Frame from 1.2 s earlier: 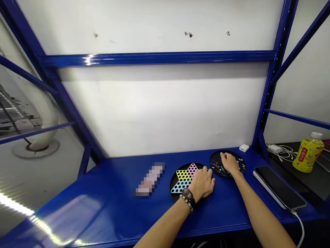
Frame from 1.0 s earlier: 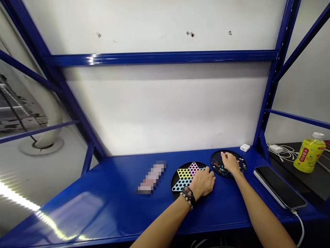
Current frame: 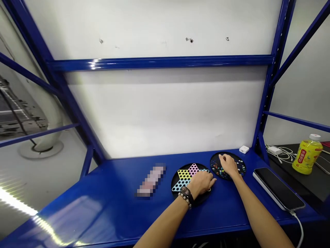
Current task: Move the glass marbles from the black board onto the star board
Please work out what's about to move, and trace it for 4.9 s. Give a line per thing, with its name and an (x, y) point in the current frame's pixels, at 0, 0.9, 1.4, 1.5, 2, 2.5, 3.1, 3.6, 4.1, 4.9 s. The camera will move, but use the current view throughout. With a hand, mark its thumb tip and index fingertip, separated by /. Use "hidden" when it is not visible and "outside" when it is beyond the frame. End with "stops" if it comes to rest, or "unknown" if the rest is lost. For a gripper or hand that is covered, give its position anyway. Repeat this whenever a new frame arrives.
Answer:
left hand: (216, 179)/(209, 183) (213, 165)/(213, 164) (214, 184)/(211, 183) (214, 184)/(210, 184) (213, 184)/(210, 184) (212, 183)/(210, 181) (213, 181)/(209, 180) (211, 178)/(207, 181) (213, 179)/(206, 181) (214, 174)/(208, 179)

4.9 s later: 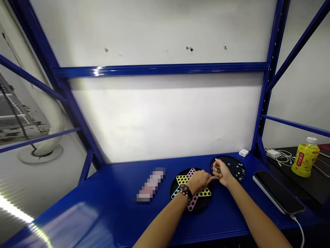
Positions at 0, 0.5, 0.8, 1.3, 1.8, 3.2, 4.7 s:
left hand: (214, 177)/(208, 183) (219, 159)/(217, 165) (219, 162)/(218, 166) (210, 185)/(208, 185) (213, 168)/(212, 167) (180, 178)/(181, 178) (181, 179)/(183, 179)
right hand: (215, 158)/(216, 166) (211, 161)/(211, 171) (212, 159)/(214, 167) (214, 161)/(214, 164) (209, 161)/(210, 169) (225, 160)/(225, 162) (205, 165)/(204, 165)

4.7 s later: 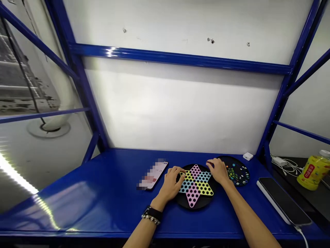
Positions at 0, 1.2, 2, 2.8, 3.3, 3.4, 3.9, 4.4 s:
right hand: (208, 163)/(207, 163) (218, 172)/(217, 172) (228, 174)/(227, 177) (202, 163)/(200, 166) (216, 166)/(214, 167) (229, 172)/(227, 171) (232, 173)/(231, 173) (203, 166)/(202, 168)

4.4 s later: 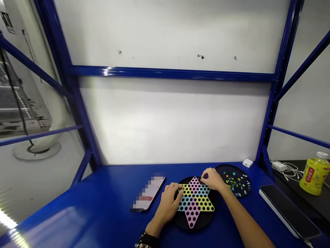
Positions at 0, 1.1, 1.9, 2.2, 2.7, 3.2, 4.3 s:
bunch of green glass marbles: hidden hidden hidden hidden (229, 187) (212, 193) (214, 197)
right hand: (204, 178)/(203, 180) (228, 180)/(226, 180) (228, 189)/(225, 189) (227, 188)/(227, 187) (226, 187)/(228, 185) (211, 195)/(211, 191) (221, 179)/(222, 184)

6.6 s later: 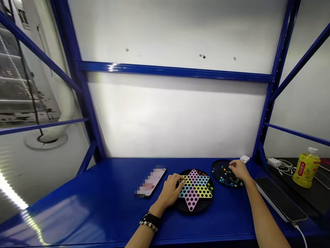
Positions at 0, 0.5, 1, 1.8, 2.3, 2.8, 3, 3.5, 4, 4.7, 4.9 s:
bunch of blue glass marbles: hidden hidden hidden hidden hidden hidden (225, 177) (225, 176) (211, 179) (200, 206) (201, 206)
right hand: (228, 168)/(227, 167) (211, 184)/(208, 183) (210, 185)/(211, 183) (222, 182)/(224, 180) (221, 183)/(222, 182) (220, 183)/(222, 180) (221, 184)/(222, 181) (221, 180)/(221, 178) (210, 183)/(209, 180) (201, 215)/(197, 208) (206, 201)/(202, 196)

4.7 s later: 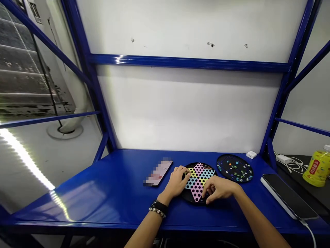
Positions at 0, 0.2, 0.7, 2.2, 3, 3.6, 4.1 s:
right hand: (206, 206)/(202, 199) (211, 193)/(207, 188) (249, 177)/(247, 175) (239, 168)/(244, 169) (202, 190)/(202, 194) (219, 162)/(215, 160) (220, 164)/(219, 164)

